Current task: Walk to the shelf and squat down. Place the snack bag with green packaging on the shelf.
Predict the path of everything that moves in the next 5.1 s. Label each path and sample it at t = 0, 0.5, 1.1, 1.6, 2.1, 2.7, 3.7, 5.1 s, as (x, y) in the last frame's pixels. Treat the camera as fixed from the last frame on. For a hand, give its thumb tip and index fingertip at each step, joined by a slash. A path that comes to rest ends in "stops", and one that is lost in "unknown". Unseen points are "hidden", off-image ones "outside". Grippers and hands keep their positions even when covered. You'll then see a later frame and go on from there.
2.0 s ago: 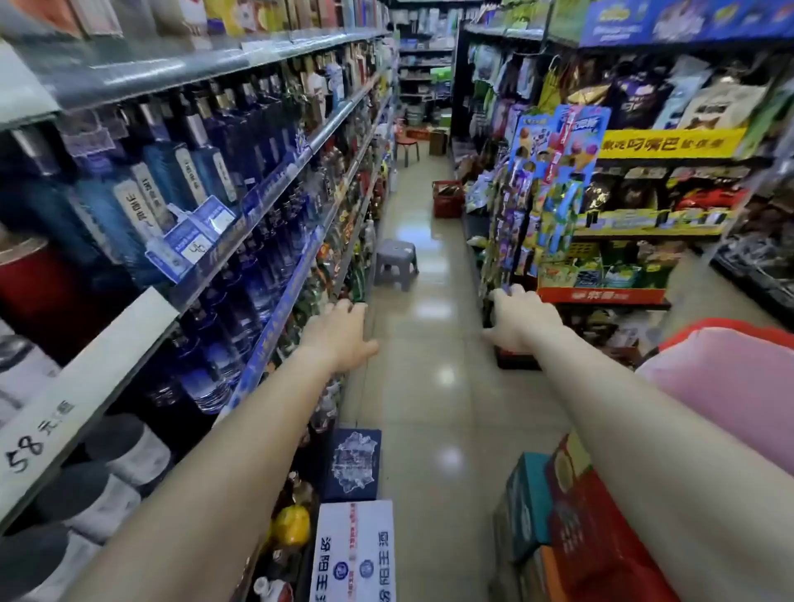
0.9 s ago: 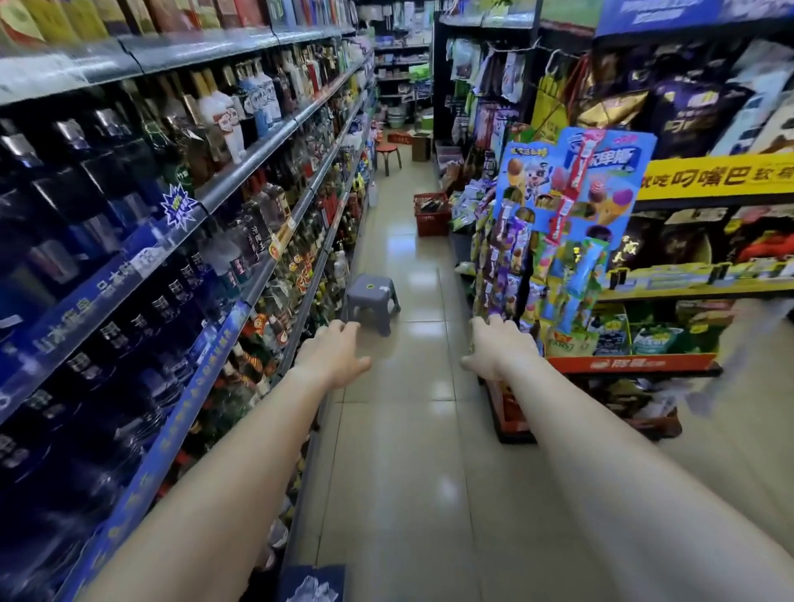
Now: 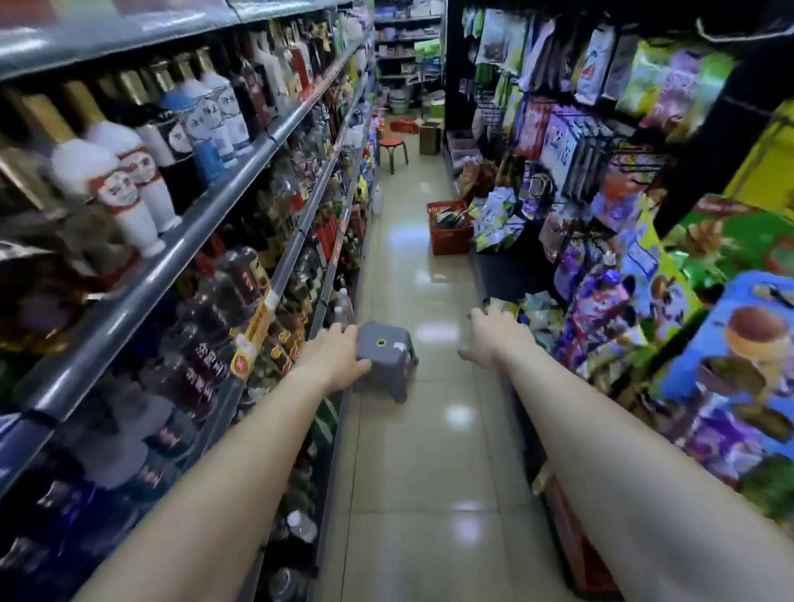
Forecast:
left hand: (369, 359)/(356, 331) (371, 255)/(363, 240) (407, 200)/(402, 191) (449, 170)/(443, 165) (459, 149)/(456, 145) (485, 146)/(487, 142) (519, 203)/(538, 202) (501, 316)/(518, 313)
right hand: (460, 351)/(475, 321) (434, 249)/(446, 235) (449, 196)/(460, 188) (486, 169)/(494, 165) (490, 150)/(500, 146) (507, 148)/(521, 146) (526, 213)/(550, 217) (495, 345)/(513, 353)

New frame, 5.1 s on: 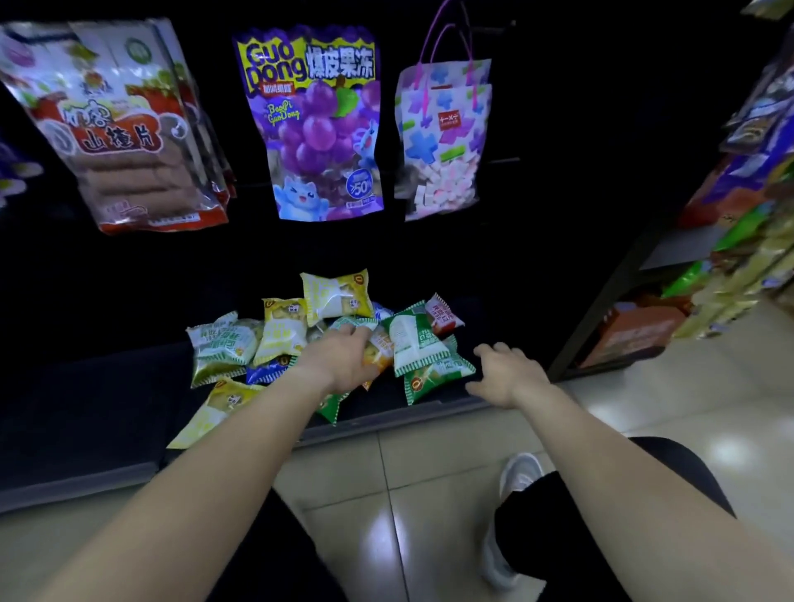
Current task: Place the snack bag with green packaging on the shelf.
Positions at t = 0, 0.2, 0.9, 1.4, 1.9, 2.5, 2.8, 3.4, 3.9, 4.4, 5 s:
green and white snack bag: (416, 341) (416, 341) (421, 312) (429, 316) (435, 331) (457, 300) (479, 272) stops
green and white snack bag: (438, 374) (438, 374) (438, 374) (438, 374) (438, 374) (438, 374) (438, 374) (438, 374) (430, 366) (438, 350) (448, 317)
left hand: (379, 365)/(368, 326) (377, 352)/(366, 317) (377, 345)/(372, 315) (425, 336)/(422, 293) (428, 335)/(427, 302) (449, 303)/(440, 275) (474, 274)/(463, 252) (464, 265)/(459, 251) (404, 332)/(404, 313) (423, 343)/(421, 304) (450, 321)/(440, 290)
right hand: (465, 386)/(476, 350) (436, 369)/(444, 343) (435, 318)/(442, 306) (439, 300)/(442, 301) (441, 334)/(438, 310) (492, 326)/(500, 304) (498, 330)/(502, 314) (474, 352)/(478, 344) (441, 357)/(457, 362) (444, 352)/(442, 332) (474, 331)/(477, 321)

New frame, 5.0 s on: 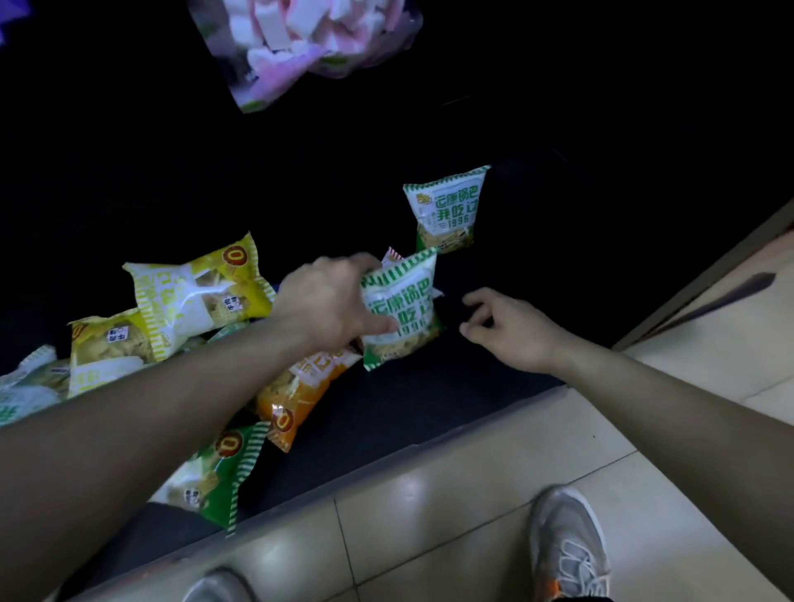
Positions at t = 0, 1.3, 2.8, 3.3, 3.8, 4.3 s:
green and white snack bag: (399, 309) (464, 231) stops
red and white snack bag: (395, 259) (395, 259) (381, 295) (453, 287) (497, 278) (493, 264)
left hand: (402, 321)/(378, 256) (358, 304)/(340, 268) (364, 309)/(331, 232) (440, 294)/(419, 263) (491, 282)/(466, 239) (308, 326)/(279, 261)
right hand: (456, 324)/(461, 299) (421, 345)/(430, 324) (404, 333)/(416, 298) (483, 337)/(503, 294) (492, 385)/(500, 340) (399, 337)/(409, 267)

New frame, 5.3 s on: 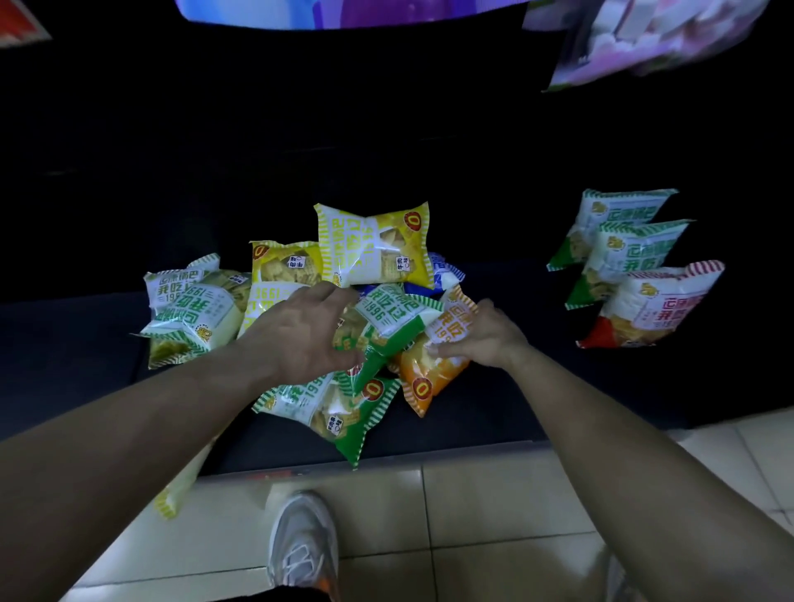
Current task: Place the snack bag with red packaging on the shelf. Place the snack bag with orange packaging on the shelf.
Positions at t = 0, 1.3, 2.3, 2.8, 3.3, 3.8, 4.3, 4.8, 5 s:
orange and white snack bag: (437, 351) (723, 420) (692, 356) stops
green and white snack bag: (385, 328) (385, 328) (385, 328) (385, 328) (385, 328) (372, 341) (400, 355) (479, 349) (512, 393)
left hand: (368, 353)/(357, 283) (723, 413)/(699, 330) (703, 368)/(667, 311) (657, 370)/(628, 286) (369, 391)/(347, 310) (313, 382)/(307, 320) (319, 366)/(312, 311) (384, 369)/(376, 293) (510, 406)/(493, 266)
right hand: (430, 352)/(471, 317) (747, 452)/(750, 377) (748, 444)/(754, 385) (722, 435)/(725, 372) (498, 370)/(504, 304) (366, 337)/(412, 322) (391, 349)/(423, 331) (499, 381)/(490, 279) (542, 434)/(524, 308)

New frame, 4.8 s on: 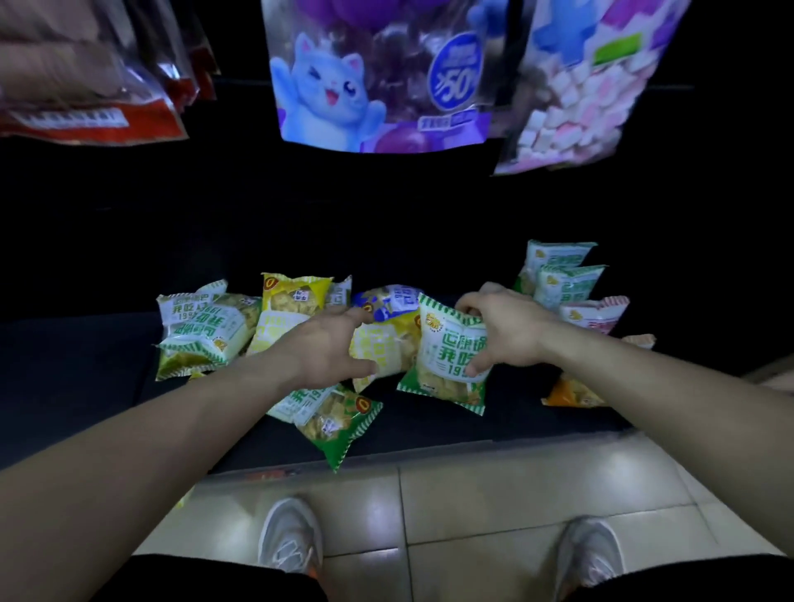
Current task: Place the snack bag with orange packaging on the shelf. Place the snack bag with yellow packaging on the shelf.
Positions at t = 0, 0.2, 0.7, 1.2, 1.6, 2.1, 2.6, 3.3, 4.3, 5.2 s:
green and white snack bag: (448, 354) (469, 376) (523, 363) (528, 332) (502, 278) (494, 276) (487, 267) stops
yellow and white snack bag: (387, 348) (387, 348) (387, 348) (387, 348) (387, 348) (387, 348) (387, 348) (401, 356) (500, 349) (501, 308)
left hand: (377, 366)/(371, 310) (467, 380)/(456, 289) (529, 356)/(507, 301) (525, 337)/(503, 283) (502, 281)/(486, 245) (489, 276)/(468, 241) (402, 328)/(390, 293) (345, 329)/(338, 300) (503, 362)/(486, 300) (502, 312)/(488, 272)
right hand: (462, 375)/(456, 302) (490, 405)/(479, 320) (548, 368)/(539, 312) (568, 330)/(589, 284) (565, 353)/(569, 323) (543, 369)/(542, 338) (493, 335)/(494, 307) (415, 379)/(413, 329) (519, 357)/(527, 293) (556, 356)/(556, 333)

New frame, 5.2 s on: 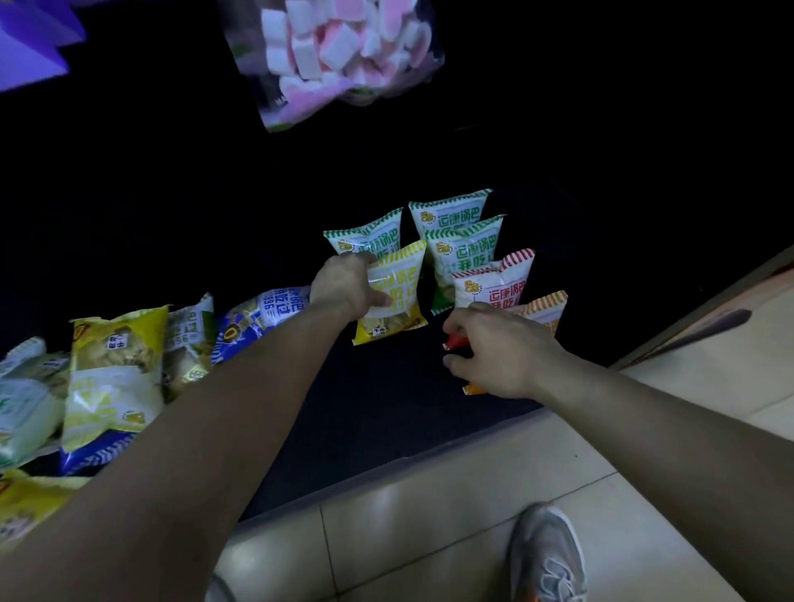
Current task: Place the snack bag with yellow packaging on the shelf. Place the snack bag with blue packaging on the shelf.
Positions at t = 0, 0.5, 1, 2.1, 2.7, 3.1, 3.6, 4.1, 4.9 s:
blue and white snack bag: (257, 319) (257, 319) (257, 319) (281, 371) (269, 388) (242, 470) (284, 494) (382, 502) (408, 337)
left hand: (391, 300)/(369, 253) (347, 309)/(325, 256) (159, 418)/(145, 355) (157, 403)/(149, 356) (183, 404)/(172, 334) (227, 497)/(237, 362) (224, 569)/(194, 452) (362, 507)/(347, 371) (397, 334)/(382, 307)
right hand: (441, 352)/(443, 319) (409, 351)/(413, 317) (280, 377)/(284, 337) (283, 390)/(289, 338) (273, 425)/(283, 360) (262, 536)/(267, 371) (357, 561)/(391, 376) (405, 506)/(397, 382) (517, 419)/(524, 356)

